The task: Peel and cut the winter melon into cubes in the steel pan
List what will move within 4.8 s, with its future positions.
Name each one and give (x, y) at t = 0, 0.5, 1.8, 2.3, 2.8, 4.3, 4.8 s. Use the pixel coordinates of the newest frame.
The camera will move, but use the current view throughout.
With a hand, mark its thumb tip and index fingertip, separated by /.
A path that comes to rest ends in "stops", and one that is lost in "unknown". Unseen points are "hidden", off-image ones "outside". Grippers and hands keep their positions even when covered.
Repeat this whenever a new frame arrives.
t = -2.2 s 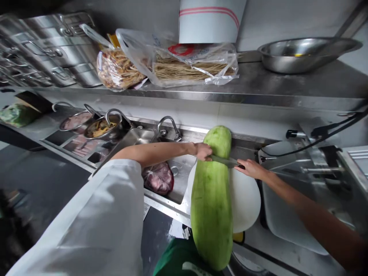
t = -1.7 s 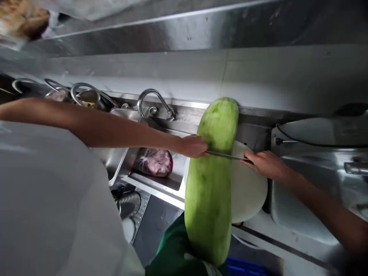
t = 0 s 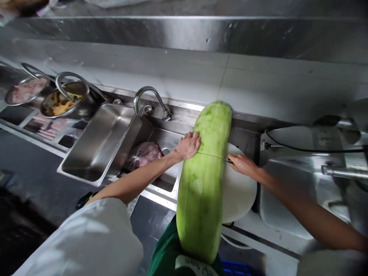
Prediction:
cleaver with black handle: (217, 157) (227, 160) (224, 159) (231, 160) (262, 177) (251, 235) (249, 234)
long peeled winter melon piece: (201, 203) (201, 203) (201, 203) (201, 203) (201, 203) (200, 213) (199, 212)
left hand: (199, 138)/(197, 138) (193, 140)/(195, 138) (186, 146)/(193, 141) (204, 136)/(196, 126) (205, 141)/(196, 129) unknown
right hand: (231, 162)/(230, 160) (229, 162)/(232, 164) (229, 163)/(232, 163) (238, 163)/(238, 163) (298, 202)/(295, 200) (239, 262)/(229, 245) (233, 267)/(230, 242)

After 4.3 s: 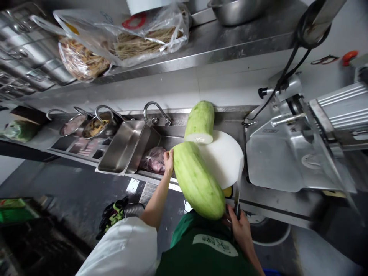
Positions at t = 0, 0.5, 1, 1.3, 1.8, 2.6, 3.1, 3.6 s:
cleaver with black handle: (239, 188) (238, 189) (252, 165) (251, 152) (245, 178) (237, 170) (232, 167) (233, 178)
long peeled winter melon piece: (198, 181) (197, 178) (199, 171) (197, 166) (195, 162) stops
right hand: (230, 205)/(226, 203) (226, 210)/(226, 200) (236, 182)/(236, 178) (244, 171)/(243, 172) (246, 203)/(244, 202) (241, 196)/(240, 199) (236, 190)/(235, 191) (235, 187)/(234, 188)

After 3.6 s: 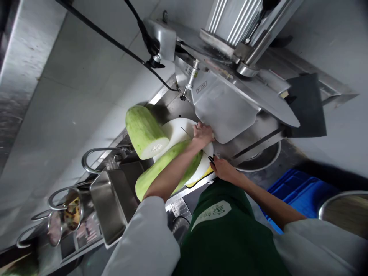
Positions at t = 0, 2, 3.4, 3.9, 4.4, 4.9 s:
cleaver with black handle: (207, 154) (201, 146) (197, 134) stops
long peeled winter melon piece: (168, 169) (168, 169) (169, 174) (168, 175) (150, 183) (120, 201)
small winter melon end slice: (204, 139) hidden hidden hidden (156, 266) (156, 266)
left hand: (212, 141)/(208, 132) (158, 223)/(158, 217) (137, 183)/(145, 178) (137, 191)/(147, 184) (150, 178)/(160, 172) (115, 199)/(106, 177)
right hand: (211, 163)/(212, 163) (209, 162)/(214, 164) (200, 147)/(199, 148) (200, 149)/(197, 148) (134, 183)/(137, 156) (144, 187)/(140, 163)

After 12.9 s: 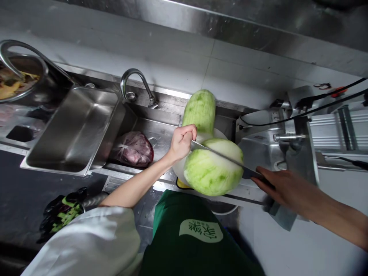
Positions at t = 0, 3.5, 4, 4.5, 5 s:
cleaver with black handle: (229, 159) hidden hidden (227, 184) (249, 214)
left hand: (193, 134)/(192, 142) (190, 153)/(187, 160) (187, 155)/(186, 159) (240, 184)/(249, 161) (239, 184)/(249, 158)

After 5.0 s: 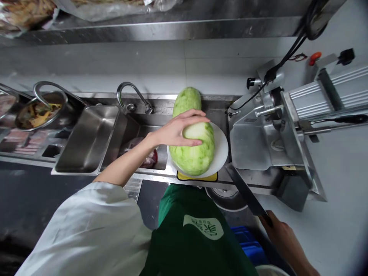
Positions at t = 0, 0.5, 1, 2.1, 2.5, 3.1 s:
cleaver with black handle: (247, 193) (236, 149) (183, 124) (193, 136) (193, 144) (192, 145)
left hand: (202, 145)/(210, 124) (182, 124)/(182, 125) (178, 127)/(182, 127) (241, 69)/(235, 73) (228, 100)/(221, 105) (228, 97)/(225, 103)
right hand: (261, 217)/(262, 219) (220, 191)/(231, 204) (166, 155)/(184, 181) (169, 159)/(178, 177) (170, 161)/(177, 178) (174, 165)/(178, 178)

